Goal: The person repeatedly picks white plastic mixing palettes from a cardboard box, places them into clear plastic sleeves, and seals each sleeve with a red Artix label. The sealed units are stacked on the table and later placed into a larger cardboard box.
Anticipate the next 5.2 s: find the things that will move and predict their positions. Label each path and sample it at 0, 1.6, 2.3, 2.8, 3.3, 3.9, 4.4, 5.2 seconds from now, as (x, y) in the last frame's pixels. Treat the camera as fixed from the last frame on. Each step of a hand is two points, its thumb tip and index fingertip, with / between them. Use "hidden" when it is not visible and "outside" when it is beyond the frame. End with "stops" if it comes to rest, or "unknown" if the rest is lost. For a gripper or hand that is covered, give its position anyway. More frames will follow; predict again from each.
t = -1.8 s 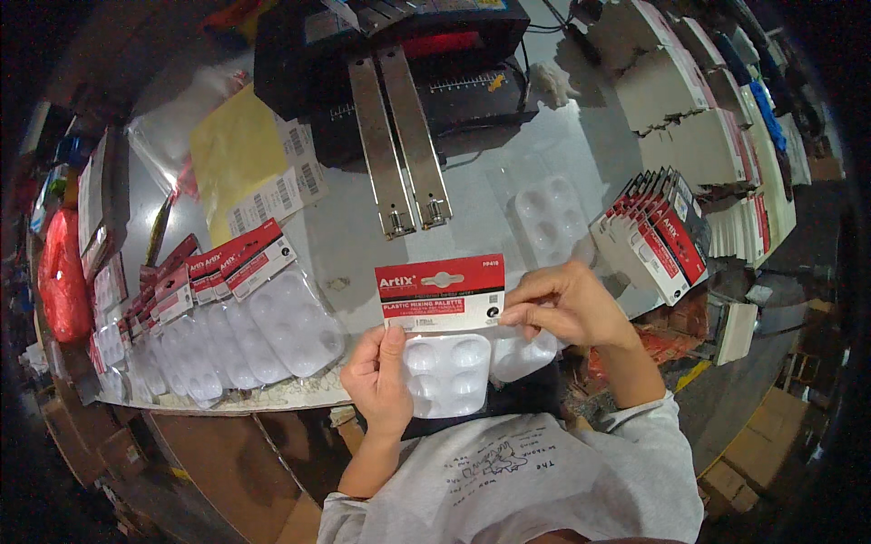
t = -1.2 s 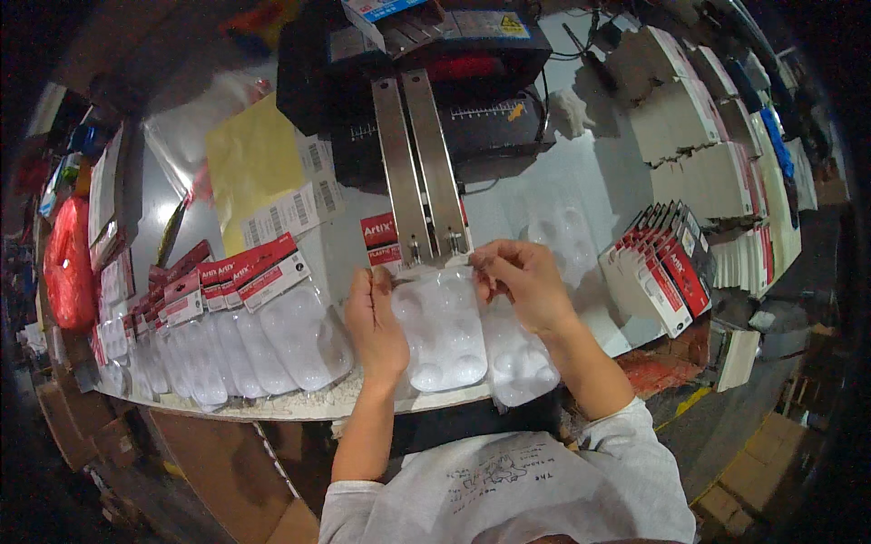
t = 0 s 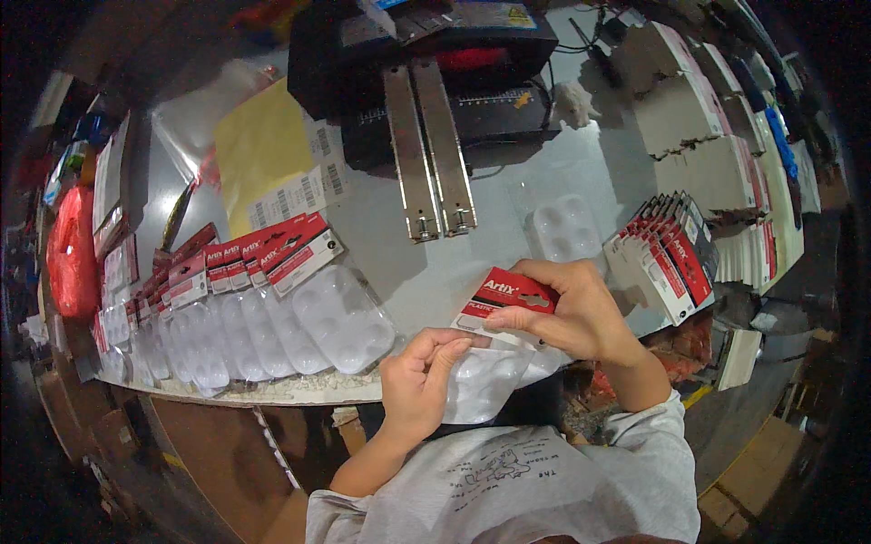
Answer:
white palette in clear sleeve: (479, 384) (354, 325) (342, 315) stops
white palette in clear sleeve: hidden (526, 336) (491, 388) (478, 380) (454, 374) (444, 306) (360, 311) (360, 311)
white palette in clear sleeve: hidden hidden (539, 355) (539, 355) (539, 355) (539, 355) (539, 355) (479, 378)
red Artix header card: (506, 305) (322, 247) (260, 257) stops
red Artix header card: hidden (677, 258) (548, 304) (500, 308) (448, 293) (423, 221) (320, 236) (320, 236)
red Artix header card: hidden hidden hidden hidden hidden hidden (672, 261) (502, 316)
left hand: (461, 340)/(466, 337) (304, 275)/(291, 274) (459, 340)/(467, 336) (449, 335)/(450, 336) (398, 319)/(413, 327) (381, 254)/(395, 272) (460, 307)/(438, 293) (459, 339)/(460, 341)
right hand: (496, 324)/(506, 295) (620, 263)/(670, 199) (537, 336)/(541, 296) (505, 331)/(514, 303) (507, 318)/(504, 327) (484, 239)/(476, 248) (656, 281)/(702, 219) (490, 333)/(501, 305)

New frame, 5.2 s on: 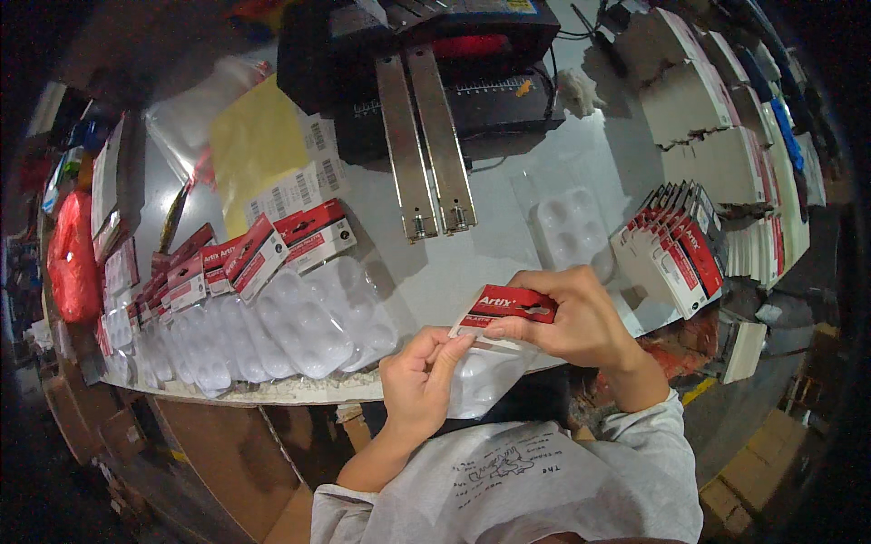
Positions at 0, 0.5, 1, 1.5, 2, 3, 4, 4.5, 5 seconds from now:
white palette in clear sleeve: (480, 379) (457, 364) (443, 327) (383, 333) (337, 331) (337, 331) (337, 331) (337, 331) hidden
white palette in clear sleeve: (573, 234) (573, 234) (573, 234) (562, 229) (472, 335) (477, 381) (458, 369) (443, 305) (357, 366)
red Artix header card: (505, 316) (459, 287) (425, 237) (342, 238) (300, 260) (300, 260) (300, 260) (300, 260) hidden
red Artix header card: hidden hidden hidden hidden hidden (526, 305) (454, 287) (418, 215) (317, 270)
left hand: (461, 338)/(462, 339) (408, 313)/(414, 311) (380, 270)/(391, 290) (315, 276)/(318, 272) (467, 284)/(432, 271) (461, 337)/(463, 329) (409, 318)/(418, 324) (378, 254)/(389, 263) (306, 311)/(303, 299)
right hand: (492, 334)/(503, 303) (515, 321)/(516, 309) (487, 260)/(483, 273) (532, 217)/(563, 181) (641, 292)/(692, 247) (511, 319)/(528, 288) (519, 319)/(511, 321) (488, 239)/(476, 246) (495, 274)/(489, 278)

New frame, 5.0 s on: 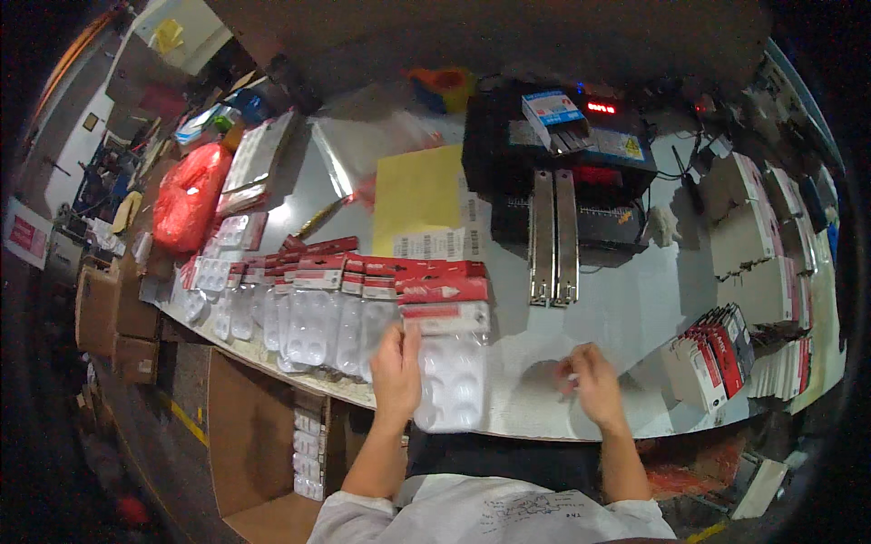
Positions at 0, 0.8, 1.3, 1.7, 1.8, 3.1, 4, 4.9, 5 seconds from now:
large open cardboard box: hidden hidden outside outside outside outside (631, 539) (642, 531) (645, 532)
left hand: (425, 330)/(420, 324) (351, 323)/(349, 298) (426, 348)/(426, 327) (569, 432)/(596, 413) (577, 432)/(608, 414) (604, 431)/(630, 411) (641, 461)/(650, 463) (644, 470)/(627, 472) (649, 473)/(637, 469)
right hand: (572, 350)/(565, 356) (463, 404)/(466, 372) (799, 386)/(798, 393) (662, 535)/(663, 540) outside (645, 488)/(644, 491) (588, 533)/(584, 543) (591, 540)/outside (599, 534)/outside

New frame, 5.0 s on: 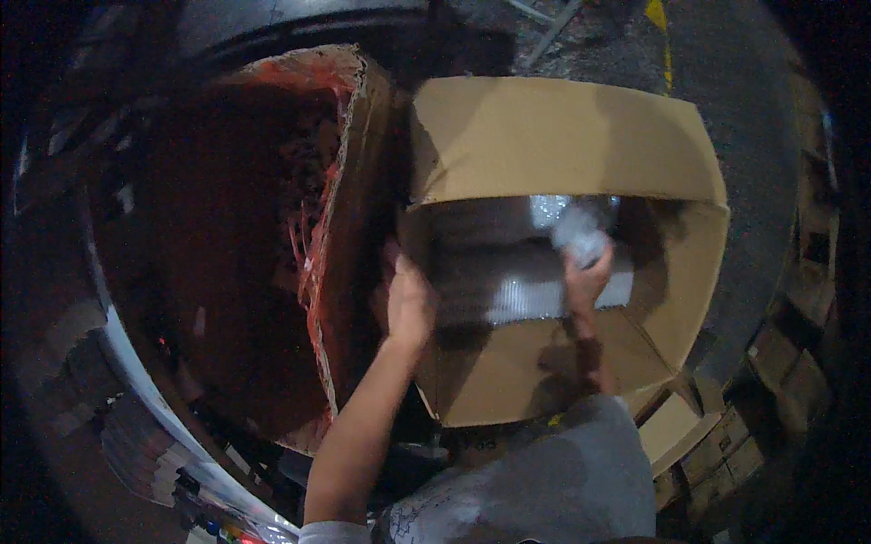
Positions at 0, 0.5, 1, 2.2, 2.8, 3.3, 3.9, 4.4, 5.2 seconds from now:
large open cardboard box: (558, 256) (535, 308) stops
stack of sleeved white palettes: (582, 234) (443, 464) (287, 507) (307, 510) outside outside outside outside outside
stack of sleeved white palettes: hidden hidden hidden (479, 282) outside (256, 543) (246, 521) outside (246, 526)
left hand: (398, 264)/(409, 251) (463, 460)/(424, 392) (307, 510)/(264, 478) (339, 520)/(290, 485) outside outside/(280, 510) (306, 530)/(282, 495) outside/(271, 523) (274, 527)/(272, 508)
right hand: (563, 254)/(598, 237) (484, 436)/(480, 378) (444, 295)/(471, 282) (464, 297)/(499, 267) outside/(265, 513) outside/(224, 523) (263, 525)/(214, 502) (241, 527)/(191, 505) (264, 514)/(233, 485)

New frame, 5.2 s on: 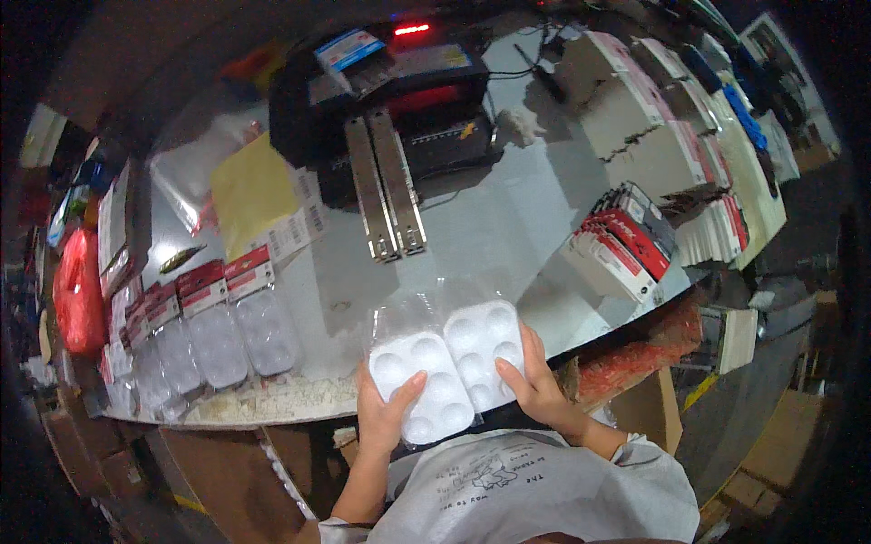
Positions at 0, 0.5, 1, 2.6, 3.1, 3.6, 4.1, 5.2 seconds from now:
white palette in clear sleeve: (421, 386) (420, 385) (419, 388) (420, 394) (421, 363) (415, 340) (309, 335) (309, 335)
red Artix header card: hidden (626, 246) (623, 245) (401, 308) (394, 276) (386, 248) (284, 269) (284, 269)
crumpled white cloth: (519, 126) (519, 126) (519, 126) (519, 126) (519, 126) (519, 126) (516, 124) (522, 146)
left hand: (420, 381)/(397, 358) (367, 346)/(356, 353) (368, 352)/(355, 361) (370, 347)/(385, 342) (366, 305)/(369, 324) (362, 290)/(370, 295) (374, 348)/(360, 353) (370, 345)/(375, 340)
right hand: (500, 369)/(518, 319) (610, 261)/(646, 198) (616, 263)/(646, 193) (459, 327)/(467, 310) (444, 286)/(448, 301) (456, 244)/(454, 260) (537, 120)/(549, 105) (615, 258)/(646, 191)

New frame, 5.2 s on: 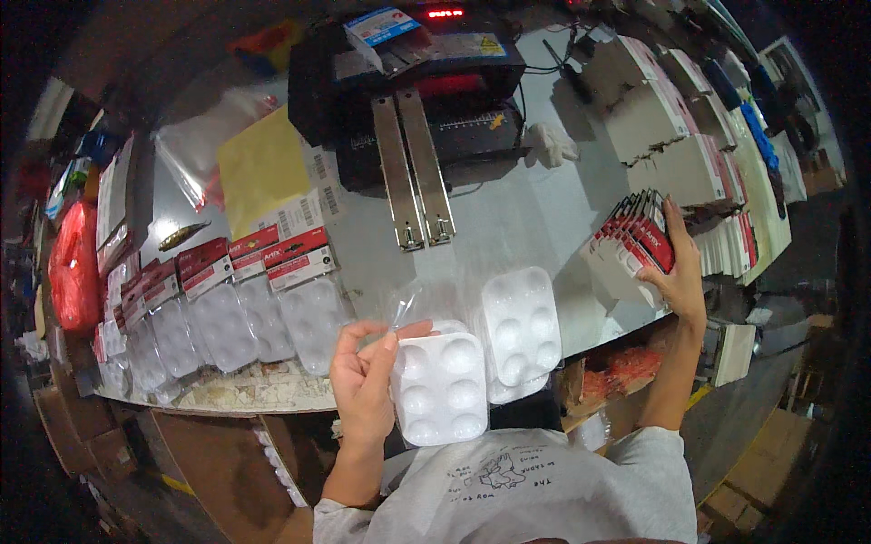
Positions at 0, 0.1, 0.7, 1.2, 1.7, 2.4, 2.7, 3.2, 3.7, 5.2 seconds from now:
white palette in clear sleeve: (441, 388) (447, 387) (460, 397) (445, 387) (446, 396) (433, 326) (339, 363) (319, 350) stops
red Artix header card: (648, 253) (651, 248) (480, 321) (441, 302) (438, 304) (410, 234) (319, 276) (301, 280) stops
white palette in clear sleeve: (521, 325) (521, 325) (521, 325) (521, 325) (521, 325) (521, 325) (515, 282) (531, 341) (466, 394) (443, 350)
red Artix header card: hidden hidden hidden hidden hidden hidden hidden hidden (655, 241) (421, 263)
left hand: (388, 338)/(392, 332) (406, 335)/(415, 323) (437, 350)/(444, 354) (392, 333)/(408, 332) (390, 342)/(408, 347) (380, 272)/(384, 286) (291, 304)/(296, 306) (481, 339)/(478, 306) (429, 343)/(438, 341) (380, 294)/(395, 305)
right hand: (634, 263)/(669, 200) (637, 252)/(666, 201) (468, 337)/(482, 313) (501, 329)/(499, 338) (503, 334)/(504, 343) (463, 251)/(460, 262) (521, 295)/(550, 217) (560, 334)/(574, 280) (638, 245)/(666, 199) (478, 270)/(477, 292)

